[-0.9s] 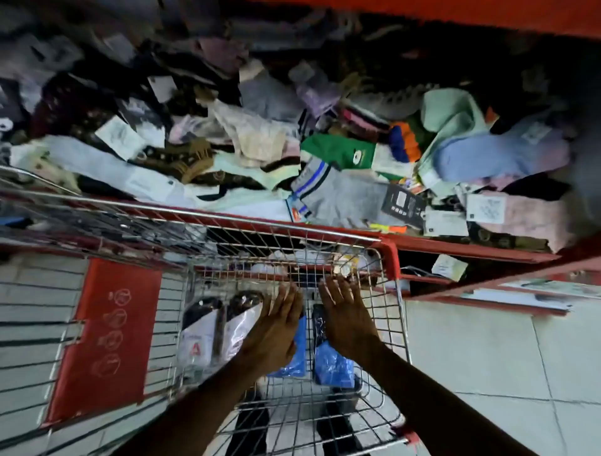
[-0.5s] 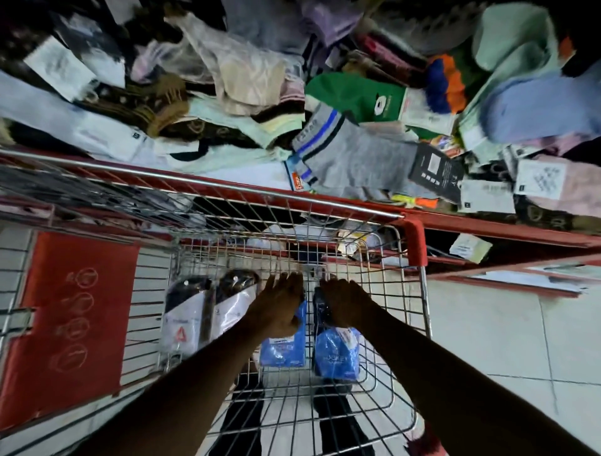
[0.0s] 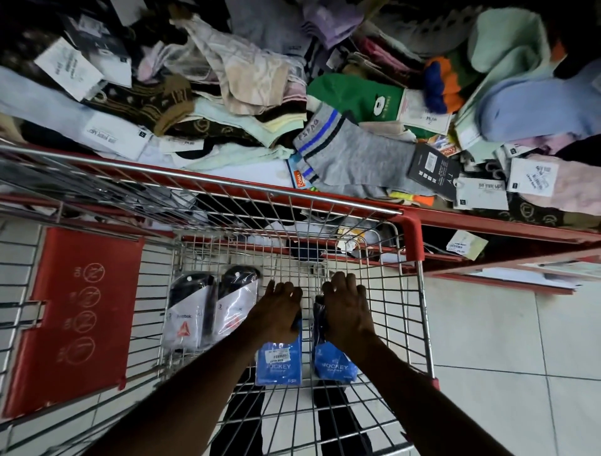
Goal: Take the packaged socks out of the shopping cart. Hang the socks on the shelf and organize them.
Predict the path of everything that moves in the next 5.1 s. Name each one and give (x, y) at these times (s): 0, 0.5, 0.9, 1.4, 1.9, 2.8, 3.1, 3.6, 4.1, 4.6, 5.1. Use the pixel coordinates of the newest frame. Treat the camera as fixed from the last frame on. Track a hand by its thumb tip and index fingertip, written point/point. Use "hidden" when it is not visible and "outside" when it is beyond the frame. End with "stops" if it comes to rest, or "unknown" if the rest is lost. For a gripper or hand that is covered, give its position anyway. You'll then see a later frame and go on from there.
blue Jockey sock pack: (280, 348) (282, 356) (289, 327) hidden hidden hidden hidden hidden hidden hidden hidden
blue Jockey sock pack: (333, 345) (330, 352) (325, 315) (491, 3) hidden hidden hidden hidden hidden hidden hidden
left hand: (294, 327)/(293, 298) (291, 348)/(294, 317) (273, 348)/(286, 312) unknown
right hand: (325, 320)/(330, 291) (321, 329)/(323, 303) (350, 341)/(329, 309) (563, 125)/outside unknown

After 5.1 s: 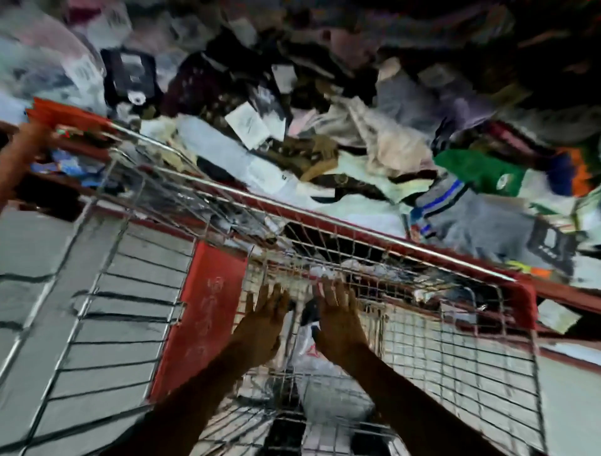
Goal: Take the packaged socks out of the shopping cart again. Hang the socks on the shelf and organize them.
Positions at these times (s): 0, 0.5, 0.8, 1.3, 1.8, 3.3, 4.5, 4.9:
grey and black Reebok sock pack: (281, 334) (270, 334) (267, 341) (283, 345) (345, 240) hidden hidden outside
grey and black Reebok sock pack: (312, 338) (316, 344) (312, 351) (311, 345) (388, 231) hidden outside outside
left hand: (268, 363)/(276, 308) (283, 336)/(278, 315) (277, 344)/(284, 310) (272, 348)/(289, 321) (309, 278)/(338, 186) unknown
right hand: (314, 334)/(320, 288) (305, 327)/(313, 287) (303, 339)/(315, 302) (319, 342)/(322, 304) (421, 271)/(449, 174) unknown

